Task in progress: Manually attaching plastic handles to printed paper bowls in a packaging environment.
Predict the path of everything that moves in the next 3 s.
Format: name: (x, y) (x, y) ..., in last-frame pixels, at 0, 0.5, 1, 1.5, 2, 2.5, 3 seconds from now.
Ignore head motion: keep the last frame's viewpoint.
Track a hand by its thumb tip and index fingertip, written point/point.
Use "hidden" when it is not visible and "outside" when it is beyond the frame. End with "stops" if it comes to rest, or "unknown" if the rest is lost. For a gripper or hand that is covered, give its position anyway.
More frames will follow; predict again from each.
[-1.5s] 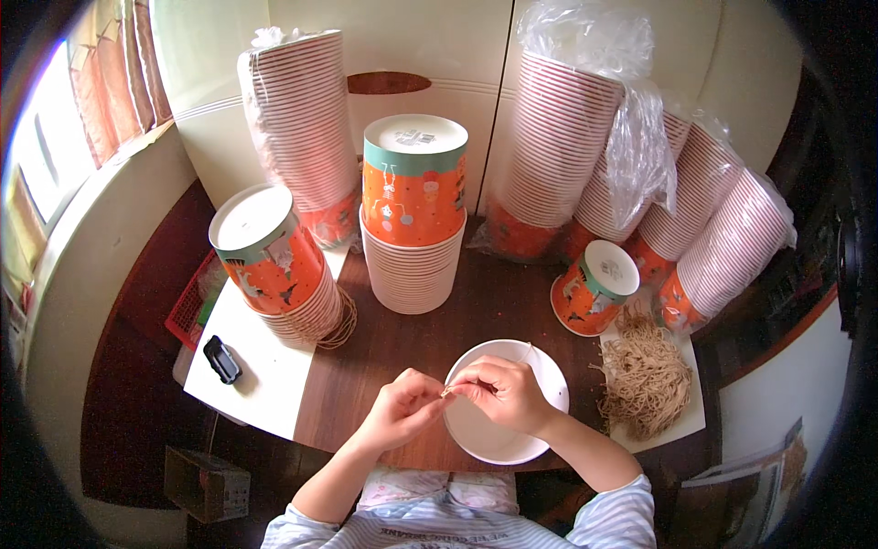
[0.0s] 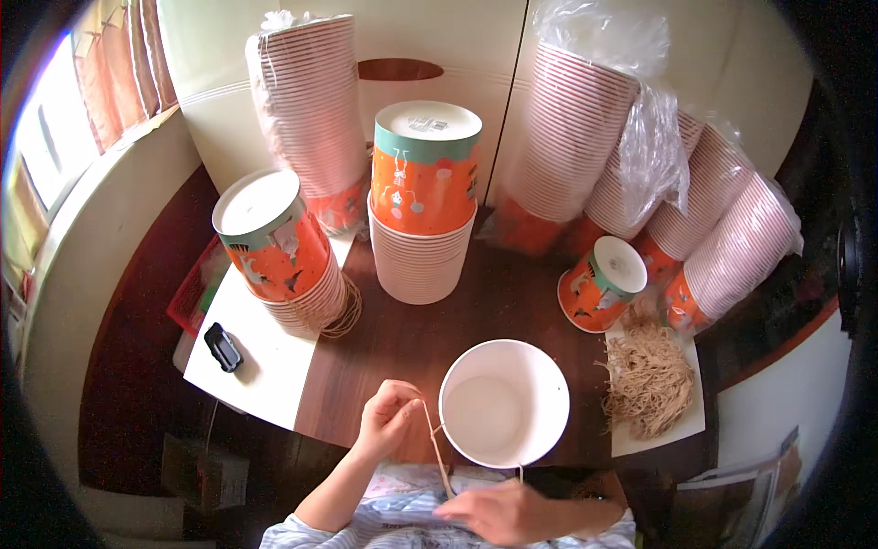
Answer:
orange paper bowl with white interior: (503, 404) (501, 409) (501, 412) (499, 410) (517, 397) (539, 384) (536, 383)
tan handle string: (436, 446) (434, 452) (434, 456) (436, 465) (456, 464) (467, 454) (490, 458)
left hand: (421, 403)/(419, 401) (424, 460)/(432, 440) (432, 470)/(438, 467) (437, 441)/(445, 438) (463, 435)/(465, 442) (487, 415)/(485, 425) (468, 371)/(505, 351)
right hand: (451, 521)/(444, 510) (416, 495)/(413, 488) (420, 492)/(416, 488) (434, 496)/(430, 491) (459, 492)/(456, 492) (468, 483)/(468, 483) (513, 504)/(515, 505)

